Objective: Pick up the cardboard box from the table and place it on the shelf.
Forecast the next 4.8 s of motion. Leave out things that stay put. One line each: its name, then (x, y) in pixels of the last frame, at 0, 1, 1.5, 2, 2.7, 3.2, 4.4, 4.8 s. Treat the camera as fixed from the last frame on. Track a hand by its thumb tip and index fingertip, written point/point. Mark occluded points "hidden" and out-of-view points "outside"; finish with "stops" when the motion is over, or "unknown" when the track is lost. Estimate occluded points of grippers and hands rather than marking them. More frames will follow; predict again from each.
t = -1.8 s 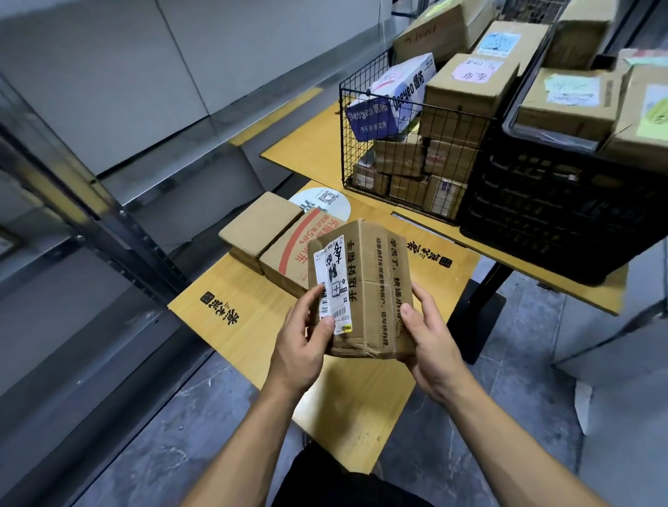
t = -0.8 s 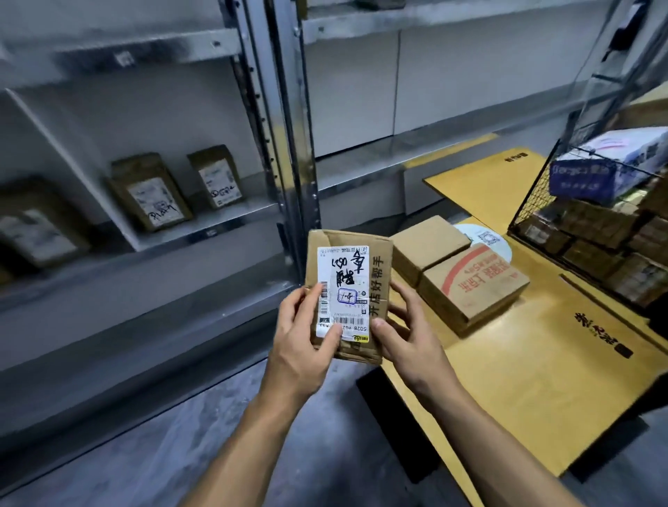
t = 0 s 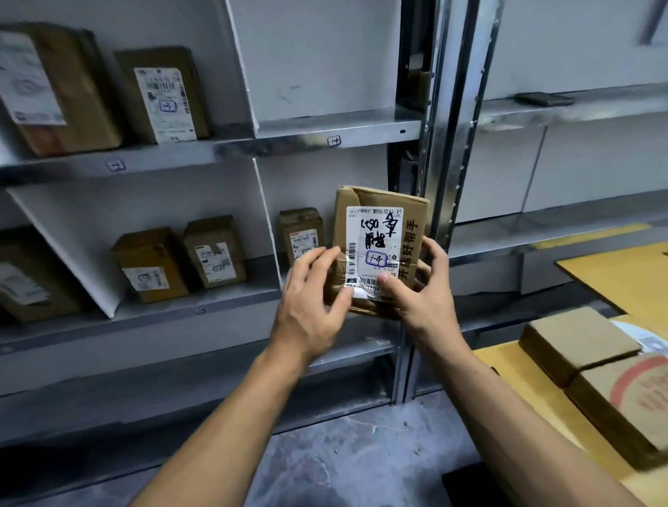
worn cardboard box with black print and scribbled label: (378, 251) (298, 71) (278, 75) (283, 77) stops
cardboard box with curved red stripe: (626, 402) (626, 402) (626, 402) (626, 402) (626, 402) (626, 402) outside outside
left hand: (350, 289)/(336, 249) (274, 128)/(268, 103) (272, 123)/(266, 105) (269, 148)/(268, 128) (424, 275)/(431, 251) (596, 340)/(605, 316) (645, 424)/(649, 390) outside
right hand: (379, 273)/(416, 235) (303, 87)/(323, 53) (287, 93)/(303, 57) (306, 103)/(322, 80) (480, 297)/(494, 282) (631, 384)/(651, 374) outside outside

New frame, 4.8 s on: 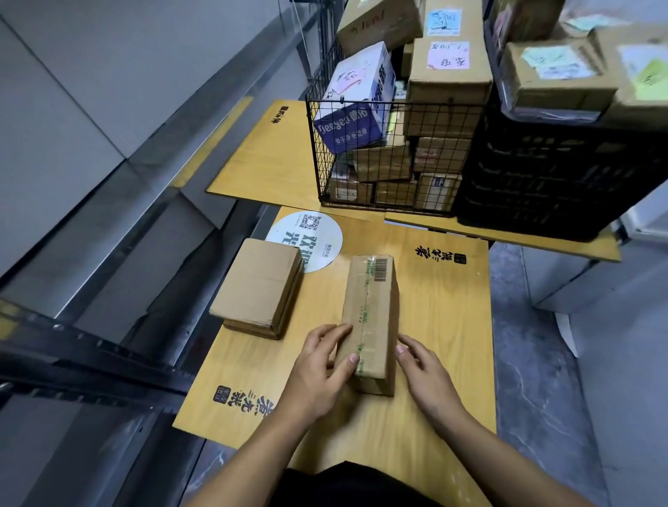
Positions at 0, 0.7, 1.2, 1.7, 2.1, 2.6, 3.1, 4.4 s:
cardboard box with curved red stripe: (369, 322) (381, 329) (387, 343) (376, 329) (283, 300) outside hidden hidden
left hand: (354, 353)/(349, 322) (341, 353)/(334, 327) (360, 373)/(349, 336) (348, 375)/(327, 326) (261, 370)/(220, 327) outside unknown
right hand: (397, 345)/(395, 333) (407, 348)/(418, 314) (426, 362)/(423, 350) (399, 361)/(414, 331) (306, 347)/(330, 291) outside unknown

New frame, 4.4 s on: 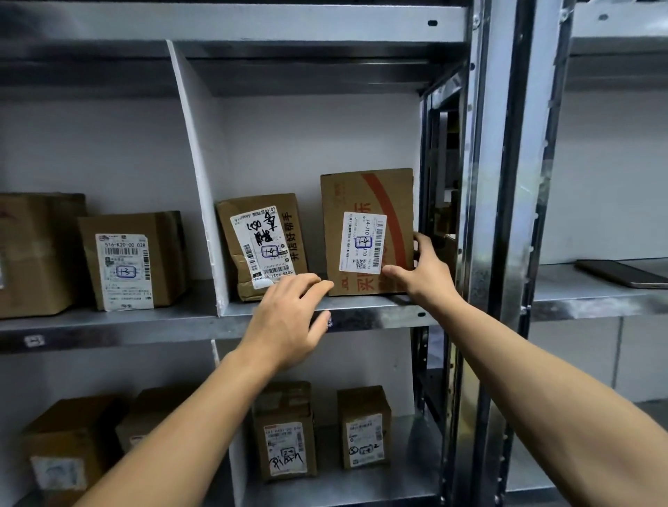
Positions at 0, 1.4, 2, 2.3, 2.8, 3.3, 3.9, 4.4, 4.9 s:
cardboard box with curved red stripe: (367, 232) (358, 294) stops
left hand: (326, 312)/(325, 282) outside/(406, 506) outside outside outside outside outside outside unknown
right hand: (384, 266)/(411, 231) outside outside outside outside outside outside outside outside

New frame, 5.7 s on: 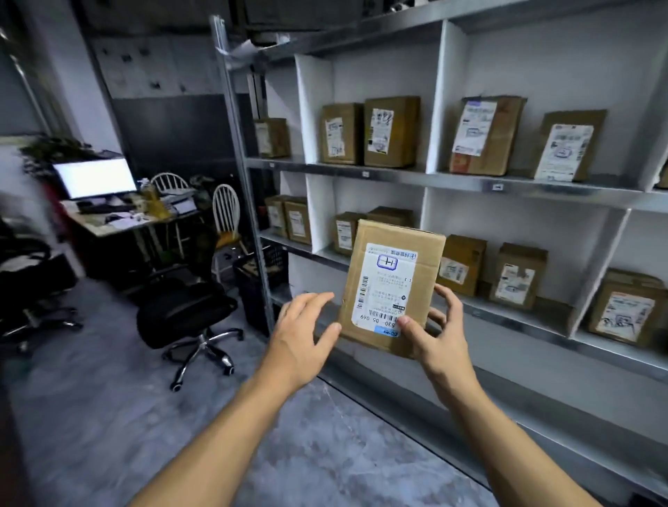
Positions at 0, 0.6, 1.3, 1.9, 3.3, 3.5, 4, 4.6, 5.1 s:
plain cardboard box with white and blue label: (391, 287) (293, 238) (267, 158) (285, 128) (310, 142) (310, 142) (310, 142) (310, 142) (302, 141)
left hand: (337, 323)/(331, 295) (234, 267)/(235, 246) (221, 192)/(219, 180) (237, 162)/(240, 152) (256, 131)/(254, 119) (258, 128)/(255, 117) (261, 128)/(257, 115) (254, 126)/(249, 112) (273, 123)/(272, 110)
right hand: (400, 315)/(436, 281) (289, 255)/(313, 227) (258, 168)/(277, 149) (271, 139)/(284, 123) (257, 128)/(262, 117) (262, 123)/(269, 113) (267, 127)/(272, 117) (258, 126)/(263, 113) (286, 126)/(292, 110)

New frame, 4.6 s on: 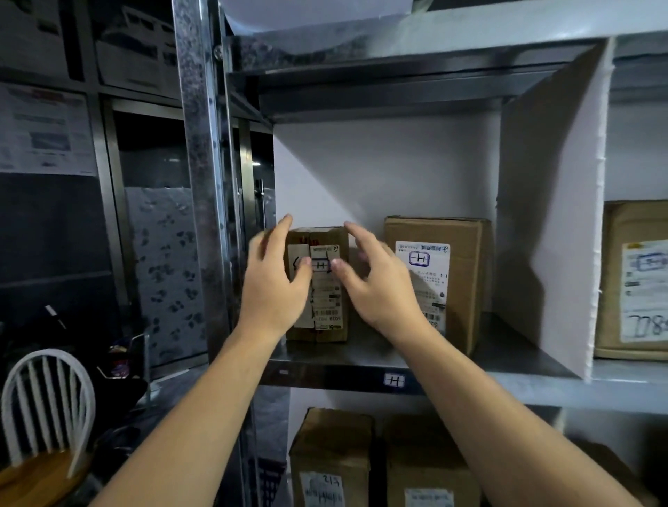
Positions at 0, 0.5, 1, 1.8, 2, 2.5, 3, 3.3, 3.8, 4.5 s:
plain cardboard box with white and blue label: (434, 284) (425, 283) (441, 282) (459, 282) stops
cardboard box marked 7786: (635, 280) (635, 280) (635, 280) (635, 280) (635, 280) (635, 280) (639, 282) (626, 281) (591, 274) (591, 274)
left hand: (306, 253)/(287, 210) (409, 247)/(396, 206) (435, 263)/(404, 210) (446, 296)/(436, 259) (551, 308)/(532, 264) outside outside/(663, 188) (655, 240)/(647, 195) outside outside
right hand: (336, 257)/(347, 216) (468, 256)/(490, 209) (482, 263)/(510, 219) (525, 318)/(523, 291) (635, 338)/(621, 304) outside outside outside outside outside

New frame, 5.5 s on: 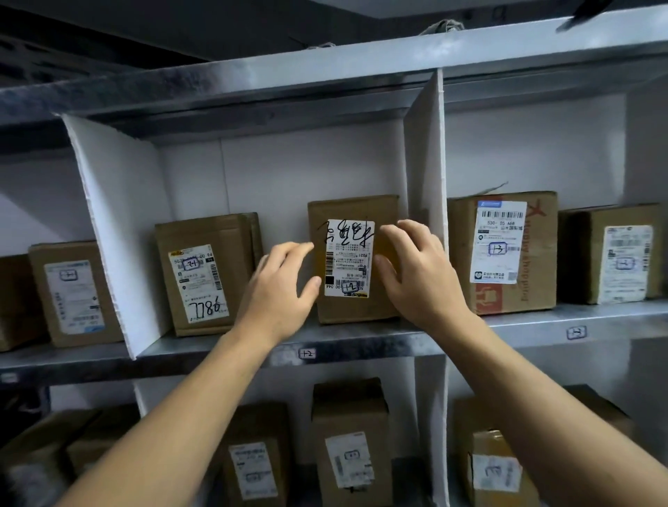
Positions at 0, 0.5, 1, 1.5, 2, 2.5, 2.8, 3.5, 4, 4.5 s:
cardboard box with red logo and blue-topped label: (503, 252) (503, 252) (503, 252) (503, 252) (520, 251) (518, 251) (561, 248) stops
small cardboard box with long barcode label: (613, 254) (613, 254) (613, 254) (613, 254) (613, 254) (613, 254) (613, 254) (620, 254) (631, 255) outside
left hand: (316, 276)/(309, 241) (387, 348)/(377, 302) (521, 361)/(500, 310) (560, 247)/(542, 207) (508, 218)/(487, 180) (488, 224)/(469, 191) (530, 203)/(513, 171) (610, 231)/(591, 202) (613, 234)/(592, 202) outside
right hand: (379, 259)/(386, 231) (467, 332)/(469, 300) (618, 366)/(607, 321) (647, 259)/(643, 224) (549, 214)/(546, 182) (533, 219)/(531, 188) (574, 210)/(574, 173) (650, 226)/(648, 197) (652, 230)/(653, 196) outside

